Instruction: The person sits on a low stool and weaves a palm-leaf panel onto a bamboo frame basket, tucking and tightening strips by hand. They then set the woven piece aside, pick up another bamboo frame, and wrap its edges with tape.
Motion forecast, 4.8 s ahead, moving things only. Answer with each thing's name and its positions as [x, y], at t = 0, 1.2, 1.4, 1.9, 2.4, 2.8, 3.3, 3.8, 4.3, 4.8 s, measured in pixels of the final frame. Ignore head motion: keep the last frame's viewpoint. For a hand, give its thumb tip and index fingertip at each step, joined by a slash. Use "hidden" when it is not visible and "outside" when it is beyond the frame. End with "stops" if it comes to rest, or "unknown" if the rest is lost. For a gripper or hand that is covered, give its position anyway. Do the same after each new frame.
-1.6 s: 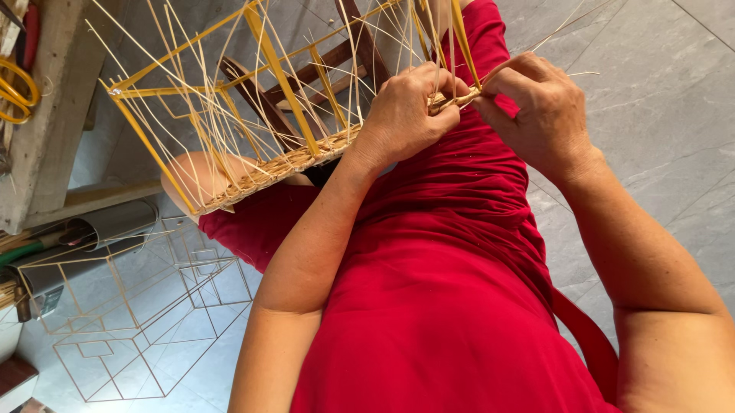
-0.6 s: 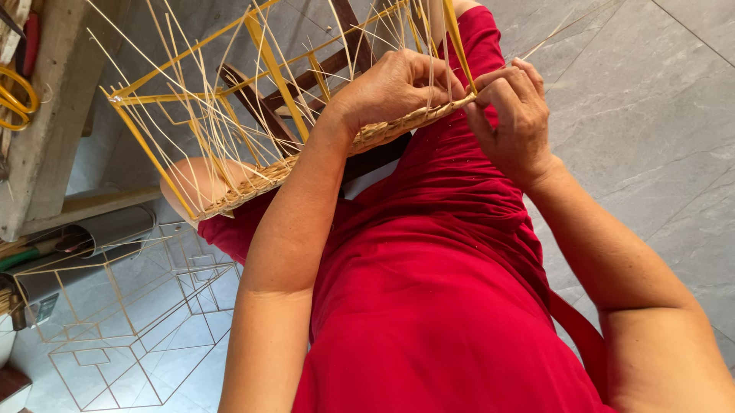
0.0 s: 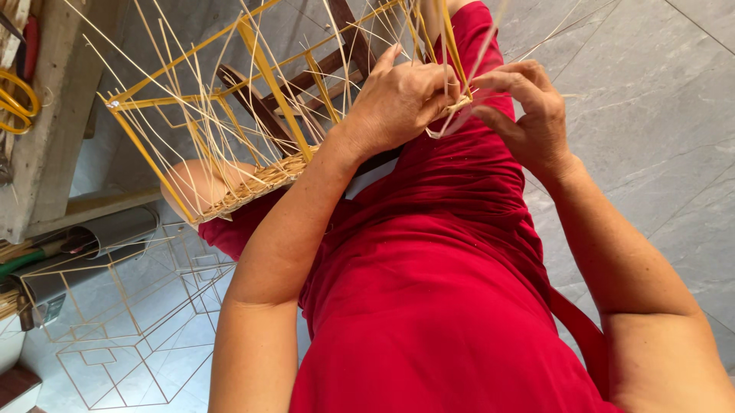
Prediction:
yellow basket frame with woven panel: [301, 138] [268, 86] [269, 87] [293, 75] [311, 72] [312, 61] [304, 67] [316, 64] [287, 83] [328, 53]
left hand: [456, 96]/[453, 92] outside outside [298, 81]/[266, 62] [322, 64]/[292, 46] [322, 50]/[302, 38] [249, 125]/[205, 114] [253, 115]/[233, 108] [175, 142]/[137, 147] [234, 144]/[212, 134]
right hand: [471, 111]/[480, 83] outside outside outside outside outside [349, 51]/[358, 17] [310, 75]/[307, 54] [278, 47]/[269, 5] [270, 124]/[264, 93]

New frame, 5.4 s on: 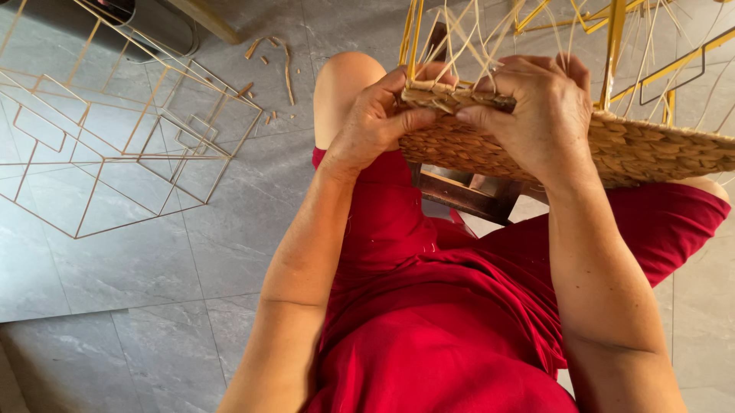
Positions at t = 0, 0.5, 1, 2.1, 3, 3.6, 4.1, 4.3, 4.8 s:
yellow basket frame with woven panel: [586, 126] [585, 128] [557, 129] [556, 137] [558, 135] [554, 137] [556, 136] [556, 136] [564, 138]
left hand: [430, 117]/[440, 78] [429, 112]/[441, 75] [411, 92]/[426, 84] [394, 100]/[406, 66] [397, 101]/[411, 67] [395, 102]/[407, 67] [395, 102]/[407, 67] [396, 101]/[406, 66] [397, 92]/[410, 71]
right hand: [460, 120]/[483, 100] [458, 118]/[486, 101] [718, 145]/[705, 135] [680, 175]/[724, 164] [681, 173]/[709, 161] [675, 180]/[726, 165] [674, 180]/[726, 162] [676, 180]/[725, 165] [681, 179]/[713, 164]

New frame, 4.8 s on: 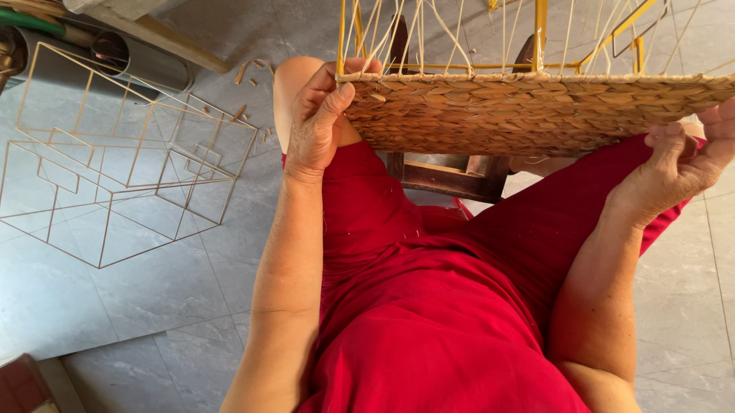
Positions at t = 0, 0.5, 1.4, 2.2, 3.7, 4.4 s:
yellow basket frame with woven panel: [534, 103] [529, 97] [481, 148] [486, 175] [468, 162] [480, 157]
left hand: [349, 86]/[362, 64] [329, 84]/[355, 75] [300, 136]/[306, 137] [309, 211]/[317, 213] [310, 243]/[322, 237] [324, 238]/[334, 233]
right hand: [681, 125]/[712, 103] [716, 112]/[722, 94] [640, 172]/[639, 157] [624, 267]/[637, 265] [591, 249]/[595, 248] [602, 250]/[609, 248]

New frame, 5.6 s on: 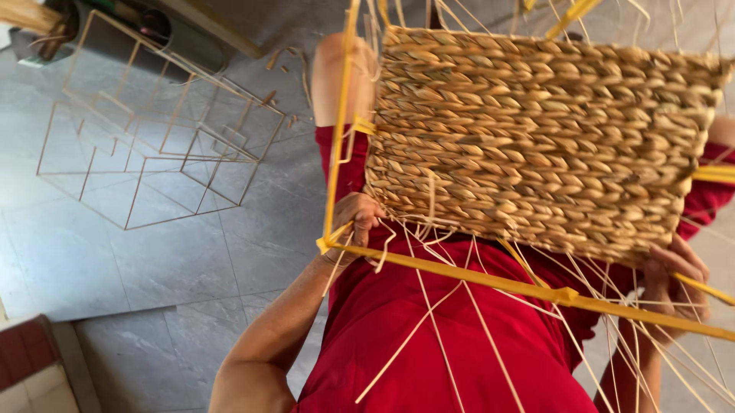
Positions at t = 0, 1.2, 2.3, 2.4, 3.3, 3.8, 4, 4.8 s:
yellow basket frame with woven panel: [534, 143] [602, 147] outside outside outside outside outside outside
left hand: [369, 215]/[377, 216] [398, 182]/[404, 170] [462, 164]/[477, 143] [459, 169]/[474, 147] [495, 197]/[513, 159] [471, 126]/[482, 114] [455, 127]/[461, 118] [461, 135]/[463, 128]
right hand: [653, 260]/[659, 254] outside unknown

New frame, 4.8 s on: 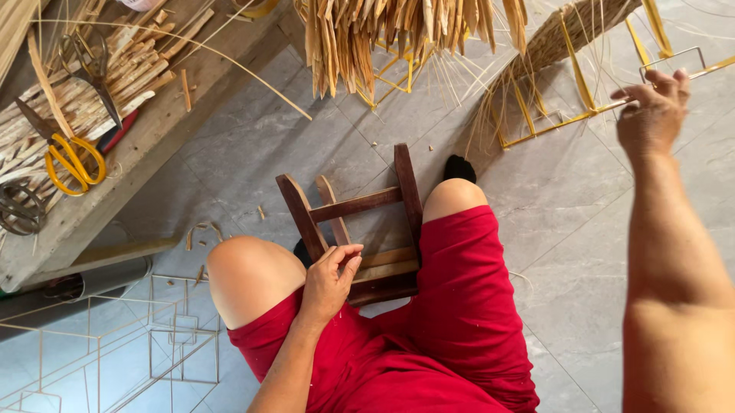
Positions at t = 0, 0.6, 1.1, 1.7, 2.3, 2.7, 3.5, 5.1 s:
yellow basket frame with woven panel: [580, 57] [572, 60] [554, 47] [532, 31] [508, 37] stops
long thin cane strand: [239, 65] [239, 65] [239, 65] [239, 65] [239, 65] [239, 65] [208, 43] [189, 14]
left hand: [359, 257]/[359, 247] [365, 264]/[365, 255] [364, 266]/[364, 256] [376, 261]/[376, 252] [397, 246]/[391, 237] [372, 222]/[371, 207] [292, 31]/[266, 15] outside
right hand: [625, 86]/[615, 72] [663, 41]/[659, 45] unknown

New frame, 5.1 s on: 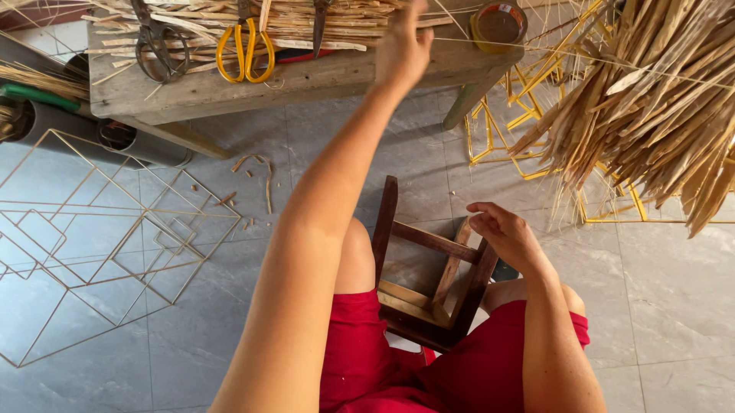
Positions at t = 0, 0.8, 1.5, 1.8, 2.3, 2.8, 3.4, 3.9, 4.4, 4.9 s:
small dark wooden stool: [431, 270] [431, 270] [431, 270] [431, 270] [431, 264] [430, 260] [411, 264] [434, 246] [441, 270] [441, 270]
bare thin box frame: [109, 218] [109, 218] [109, 216] [125, 219] [102, 208] [93, 204] [68, 221] [68, 189] [89, 204] [360, 205]
left hand: outside [285, 180]/[284, 166] [100, 234]/[96, 237] [103, 241]/[113, 239] [87, 276]/[100, 267] [107, 295]/[116, 284] [79, 309]/[82, 301] [57, 314]/[75, 304] [70, 402]/[90, 377] outside/[436, 385]
right hand: [469, 219]/[467, 205] [493, 211]/[486, 197] [481, 230]/[476, 214] [483, 238]/[481, 222] [405, 304]/[408, 283] [392, 316]/[395, 279] [444, 232]/[453, 210] [477, 209]/[473, 205] [472, 233]/[471, 214] [457, 412]/[479, 319]

